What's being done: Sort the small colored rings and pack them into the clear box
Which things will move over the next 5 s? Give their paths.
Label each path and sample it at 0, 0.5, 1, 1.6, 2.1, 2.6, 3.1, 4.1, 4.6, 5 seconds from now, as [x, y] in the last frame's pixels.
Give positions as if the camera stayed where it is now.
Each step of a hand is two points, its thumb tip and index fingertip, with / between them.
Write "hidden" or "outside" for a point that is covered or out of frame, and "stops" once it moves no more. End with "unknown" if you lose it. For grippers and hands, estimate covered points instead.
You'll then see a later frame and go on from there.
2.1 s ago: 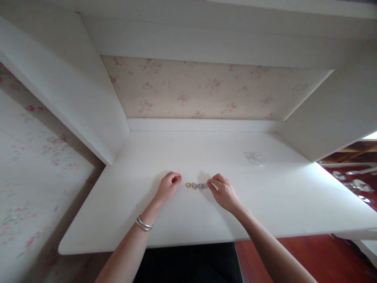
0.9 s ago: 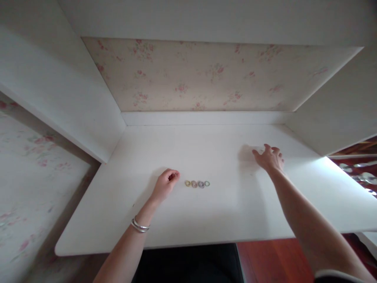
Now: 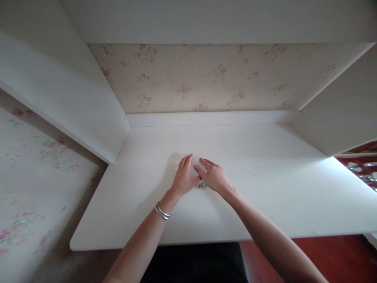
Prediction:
clear box lid: [196, 162] [210, 160] [231, 161] [234, 168] stops
yellow ring: [191, 184] [191, 184] [191, 184] [191, 184] [191, 184] [193, 186] [192, 185] [188, 168] [193, 168] [193, 168]
left hand: [201, 175]/[194, 155] [203, 177]/[196, 157] [198, 168]/[192, 152] [196, 172]/[193, 156] [190, 183]/[193, 183] [193, 190]/[195, 189] [192, 187]/[193, 186] [187, 170]/[189, 167] [185, 179]/[187, 177] [185, 180]/[188, 179]
right hand: [197, 167]/[198, 159] [211, 162]/[207, 160] [239, 161]/[234, 165] [240, 169]/[239, 164] [242, 180]/[238, 176] [240, 183]/[236, 180] [239, 182]/[235, 180] [237, 182]/[233, 180] [194, 191]/[191, 188] [194, 189]/[191, 189]

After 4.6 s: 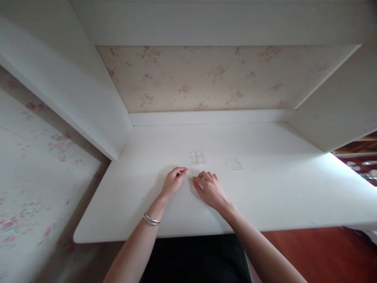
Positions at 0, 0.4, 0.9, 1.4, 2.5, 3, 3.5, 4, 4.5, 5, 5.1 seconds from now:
yellow ring: [193, 178] [193, 178] [198, 165] [201, 159] hidden hidden hidden hidden hidden hidden hidden
yellow ring: hidden hidden [194, 179] [194, 179] [194, 160] [195, 162] [195, 162] hidden hidden hidden hidden
yellow ring: hidden hidden hidden hidden [194, 179] [192, 179] [195, 171] [201, 157] hidden hidden hidden
yellow ring: hidden hidden hidden hidden hidden hidden hidden [194, 180] [192, 170] [195, 158] [196, 160]
left hand: [187, 171]/[189, 170] [187, 172]/[190, 172] [193, 180]/[195, 177] [192, 181]/[194, 182] [194, 158]/[195, 158] [185, 168]/[186, 168] [190, 175]/[192, 176] [192, 181]/[194, 184] [192, 171]/[193, 173] [194, 157]/[196, 158] [193, 158]/[194, 159]
right hand: [196, 182]/[192, 180] [196, 181]/[193, 181] [199, 166]/[197, 167] [203, 158]/[201, 159] [228, 175]/[223, 175] [197, 182]/[194, 180] [197, 172]/[194, 173] [202, 158]/[200, 158] [218, 175]/[214, 174] stops

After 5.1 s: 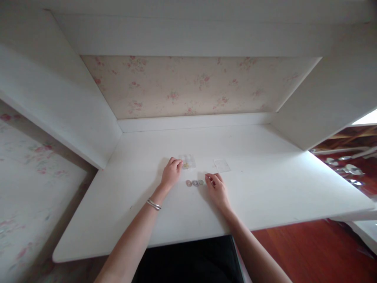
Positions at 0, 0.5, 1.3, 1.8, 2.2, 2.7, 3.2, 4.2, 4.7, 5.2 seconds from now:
pink ring: [189, 183] [189, 184] [188, 183] [193, 169] [194, 162] hidden hidden hidden hidden hidden
pink ring: hidden hidden hidden hidden [189, 185] [185, 178] [193, 161] hidden hidden hidden
left hand: [182, 163]/[184, 164] [180, 178]/[182, 179] [181, 180]/[183, 181] [187, 188]/[190, 185] [187, 188]/[190, 188] [184, 179]/[186, 180] [194, 162]/[195, 162] [187, 190]/[192, 183] [188, 187]/[190, 187] [187, 186]/[191, 183]
right hand: [207, 178]/[205, 177] [192, 187]/[189, 185] [191, 186]/[188, 184] [194, 170]/[192, 170] [194, 163]/[192, 162] [199, 179]/[197, 180] [194, 191]/[190, 186] [194, 188]/[189, 186] [199, 183]/[195, 182] [200, 181]/[198, 181]

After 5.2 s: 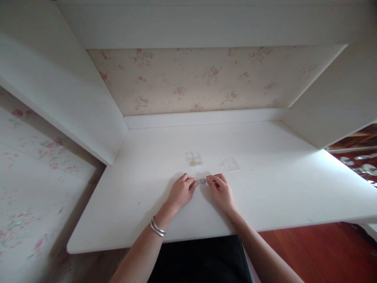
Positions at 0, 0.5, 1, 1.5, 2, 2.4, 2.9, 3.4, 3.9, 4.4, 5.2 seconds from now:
pink ring: [207, 178] [204, 164] hidden hidden hidden hidden hidden hidden hidden hidden hidden
pink ring: hidden hidden [195, 182] [194, 177] [201, 158] hidden hidden hidden hidden hidden hidden
pink ring: hidden hidden hidden [196, 185] [196, 185] [196, 185] [196, 184] [199, 179] [199, 158] hidden hidden
pink ring: hidden hidden hidden hidden [197, 181] [197, 181] [196, 181] [194, 182] [193, 184] [194, 182] [202, 159]
left hand: [196, 184]/[199, 181] [195, 183]/[196, 185] [194, 181]/[196, 182] [194, 178]/[196, 178] [201, 159]/[202, 159] [194, 163]/[195, 162] [191, 179]/[193, 178] [193, 184]/[196, 184] [192, 185]/[193, 187] [193, 182]/[193, 184] [203, 160]/[203, 161]
right hand: [209, 179]/[206, 179] [207, 164]/[204, 165] [207, 161]/[205, 162] [219, 183]/[215, 182] [221, 183]/[216, 182] [218, 186]/[212, 185] [198, 186]/[196, 188] [202, 179]/[199, 180] [201, 158]/[199, 159] [213, 170]/[210, 171] [215, 173]/[211, 175]

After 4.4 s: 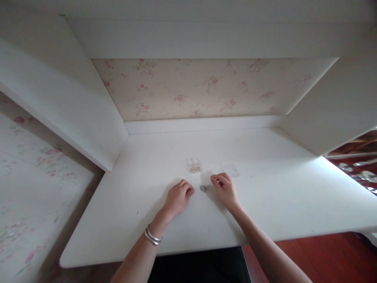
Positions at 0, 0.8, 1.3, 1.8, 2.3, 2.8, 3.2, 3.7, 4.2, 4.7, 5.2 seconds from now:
pink ring: [194, 190] [202, 167] hidden hidden hidden hidden hidden hidden hidden hidden hidden
blue ring: [203, 188] [203, 188] [203, 188] [202, 188] [203, 187] [203, 182] [191, 160] hidden hidden hidden hidden
blue ring: hidden hidden hidden hidden hidden hidden hidden hidden [204, 191] [206, 191] [199, 180]
left hand: [193, 190]/[193, 192] [203, 167]/[203, 168] [194, 183]/[195, 185] [194, 186]/[195, 188] [194, 187]/[195, 189] [194, 188]/[195, 189] [193, 188]/[194, 189] [193, 189]/[195, 190] [203, 193]/[205, 191] [206, 192]/[207, 192] [198, 180]/[199, 181]
right hand: [213, 178]/[210, 179] [215, 181]/[211, 183] [207, 191]/[205, 186] [206, 190]/[202, 188] [208, 190]/[203, 188] [206, 184]/[202, 182] [193, 162]/[191, 160] [205, 160]/[202, 160] [214, 182]/[210, 182] [216, 182]/[211, 183] [208, 193]/[204, 190]

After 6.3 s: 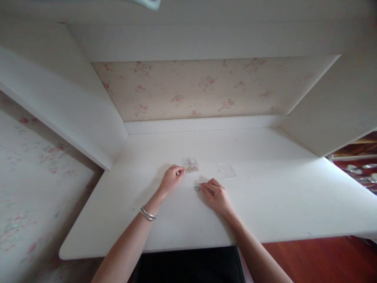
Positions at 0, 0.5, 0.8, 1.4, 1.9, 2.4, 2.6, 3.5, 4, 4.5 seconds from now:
blue ring: [200, 185] [191, 166] [186, 159] [185, 162] hidden hidden hidden hidden hidden hidden
blue ring: hidden hidden [193, 191] [188, 180] [180, 165] [187, 161] [188, 160] hidden hidden hidden
blue ring: hidden hidden hidden hidden hidden hidden [197, 186] [196, 172] [188, 159] hidden
blue ring: hidden hidden hidden [192, 191] [192, 191] [192, 191] [192, 191] [190, 194] [186, 186] [180, 177]
left hand: [185, 170]/[187, 170] [194, 193]/[196, 191] [192, 193]/[193, 193] [187, 181]/[189, 182] [181, 166]/[180, 165] [185, 159]/[186, 160] [185, 159]/[187, 159] [190, 196]/[190, 198] [184, 186]/[185, 189] [181, 177]/[181, 179]
right hand: [204, 186]/[200, 186] [194, 165]/[191, 166] [188, 158]/[186, 161] [199, 182]/[197, 183] [199, 188]/[197, 187] [199, 188]/[197, 189] [198, 187]/[197, 189] [197, 173]/[195, 174] [189, 159]/[188, 161] [204, 186]/[201, 186]

